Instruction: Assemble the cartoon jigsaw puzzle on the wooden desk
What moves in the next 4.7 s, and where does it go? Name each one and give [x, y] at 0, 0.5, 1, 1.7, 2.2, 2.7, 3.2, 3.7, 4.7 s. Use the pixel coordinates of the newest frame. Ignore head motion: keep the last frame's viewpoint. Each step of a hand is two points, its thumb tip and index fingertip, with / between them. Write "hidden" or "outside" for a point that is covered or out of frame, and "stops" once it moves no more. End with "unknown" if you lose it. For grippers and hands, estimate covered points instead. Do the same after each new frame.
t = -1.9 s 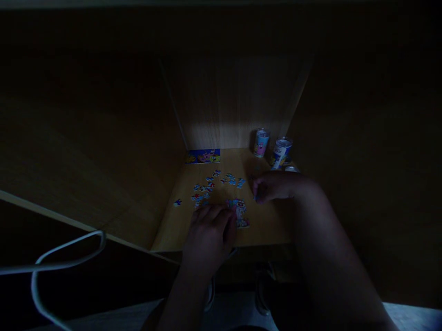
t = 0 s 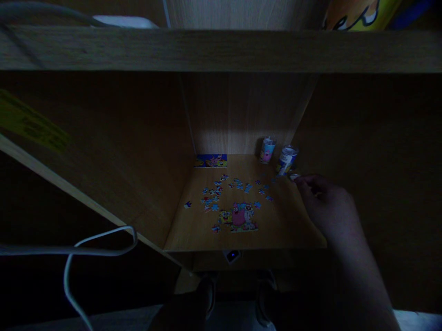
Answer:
small patterned jigsaw piece: hidden hidden hidden hidden hidden [241, 210] [251, 215] stops
right hand: [302, 183]/[299, 187] [282, 195]/[277, 192] [274, 197]/[269, 196] [273, 198]/[269, 198] [272, 198]/[269, 197] [263, 209]/[258, 202] [257, 217]/[255, 219] [257, 213]/[257, 208] [255, 217]/[257, 217]

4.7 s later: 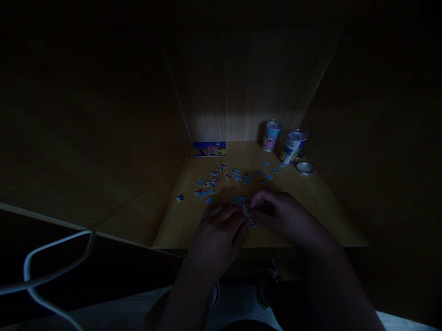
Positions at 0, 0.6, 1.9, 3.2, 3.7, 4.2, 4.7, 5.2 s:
partly assembled cartoon puzzle section: [243, 208] [243, 208] [258, 221] [253, 215] stops
left hand: [244, 226]/[251, 223] [245, 225]/[250, 223] [257, 234]/[261, 234] [255, 234]/[260, 234] [250, 225]/[254, 225] stops
right hand: [251, 213]/[255, 213] [280, 183]/[275, 180] [263, 197]/[256, 197] [259, 196]/[253, 201] [272, 187]/[270, 187] [269, 189]/[272, 190] [271, 190]/[273, 193] [269, 189]/[264, 187]

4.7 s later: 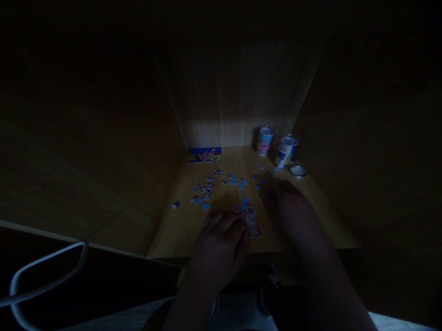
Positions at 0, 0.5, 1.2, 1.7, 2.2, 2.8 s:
blue jigsaw piece: [258, 187] [257, 187] [251, 200] stops
right hand: [266, 194]/[268, 197] [264, 194]/[259, 191] [254, 201]/[250, 203] [254, 201]/[249, 201] [265, 191]/[259, 190] [262, 193]/[263, 193]

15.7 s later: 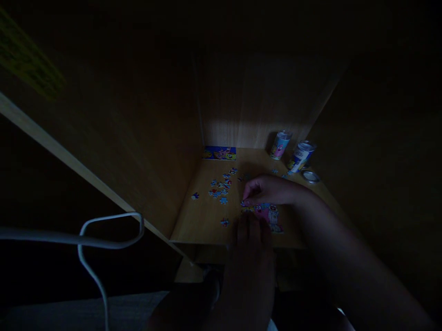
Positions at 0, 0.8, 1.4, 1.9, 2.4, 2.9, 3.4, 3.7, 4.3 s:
purple and white jigsaw piece: [233, 171] [233, 171] [233, 171] [233, 170] [239, 175] stops
blue and red jigsaw piece: hidden hidden hidden [226, 177] [226, 177] [226, 177] [227, 180] [238, 191] [238, 192]
left hand: [264, 249]/[265, 220] [264, 247]/[265, 221] [262, 247]/[265, 221] [263, 247]/[265, 220] [263, 243]/[262, 220] [265, 242]/[263, 216] [221, 214]/[206, 200] [217, 222]/[209, 213] [249, 234]/[248, 212]
right hand: [245, 207]/[245, 204] [243, 207]/[245, 204] [241, 204]/[245, 201] [239, 176]/[232, 172] [242, 175]/[242, 175] [243, 176]/[244, 176] [236, 183]/[224, 184] [242, 188]/[234, 195] [248, 176]/[242, 178]

